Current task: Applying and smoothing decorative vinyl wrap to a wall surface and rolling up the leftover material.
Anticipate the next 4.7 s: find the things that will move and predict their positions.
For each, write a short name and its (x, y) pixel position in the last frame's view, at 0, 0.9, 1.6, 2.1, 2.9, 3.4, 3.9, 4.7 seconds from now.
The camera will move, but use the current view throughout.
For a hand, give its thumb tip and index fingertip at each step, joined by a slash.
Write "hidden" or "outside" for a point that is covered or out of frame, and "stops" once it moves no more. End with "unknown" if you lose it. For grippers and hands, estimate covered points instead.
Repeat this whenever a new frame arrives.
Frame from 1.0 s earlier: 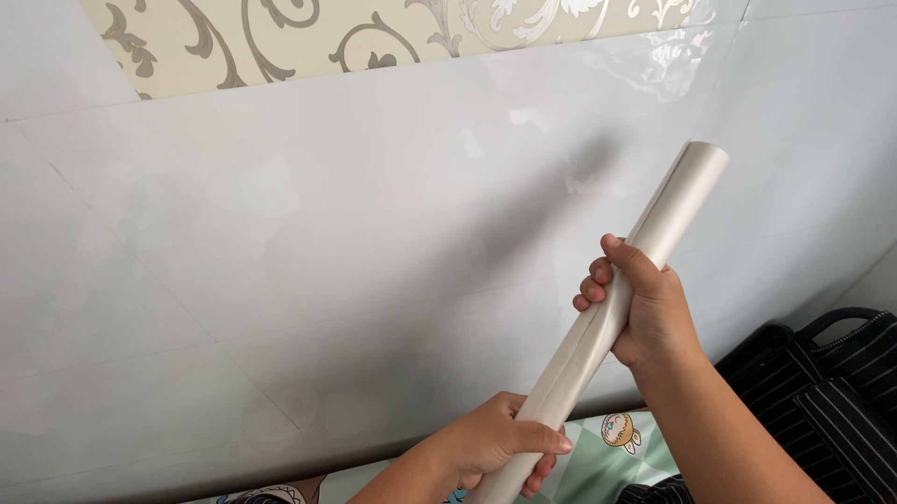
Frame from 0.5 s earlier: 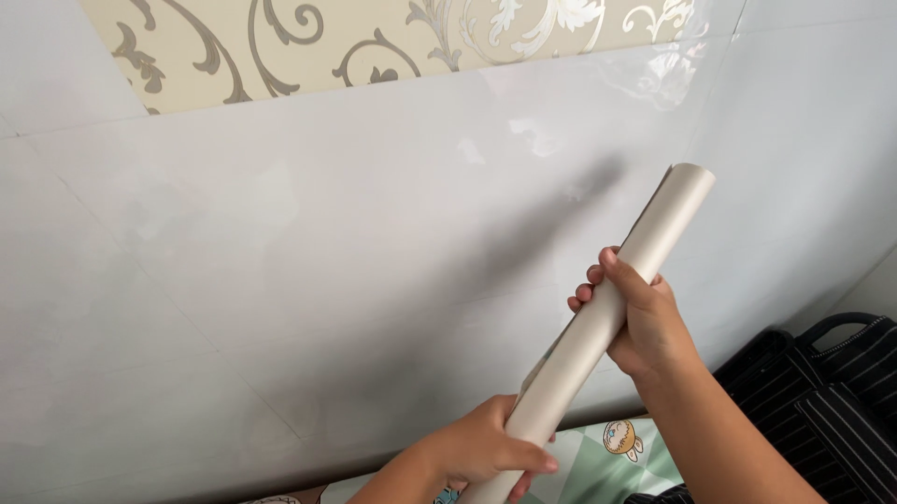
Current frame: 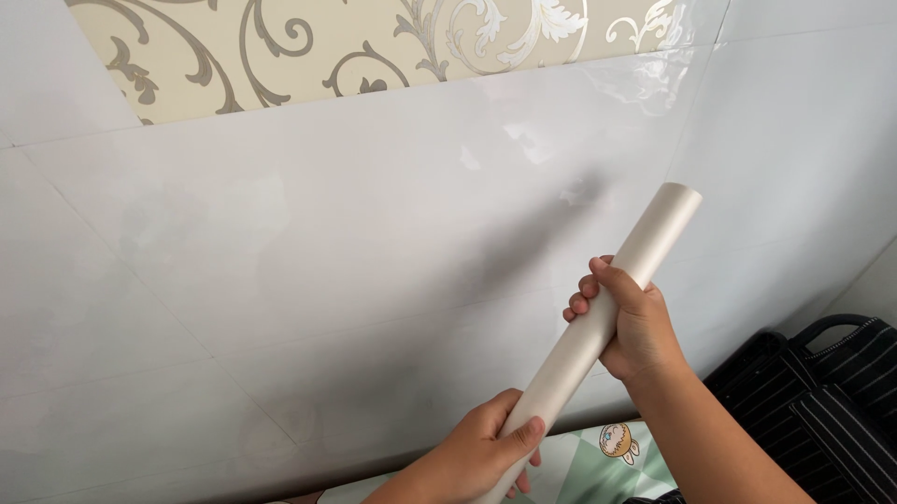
rolled-up cream vinyl wrap: (576, 354) (515, 334) (470, 402) (479, 386) (462, 316) outside outside outside
left hand: (526, 439)/(538, 440) (469, 381)/(498, 396) (442, 431)/(429, 409) (455, 416)/(433, 390) (434, 330)/(421, 302) outside/(868, 451) outside outside
right hand: (575, 270)/(581, 267) (534, 359)/(523, 335) (512, 447)/(486, 371) (503, 400)/(490, 372) (511, 319)/(507, 294) outside outside outside

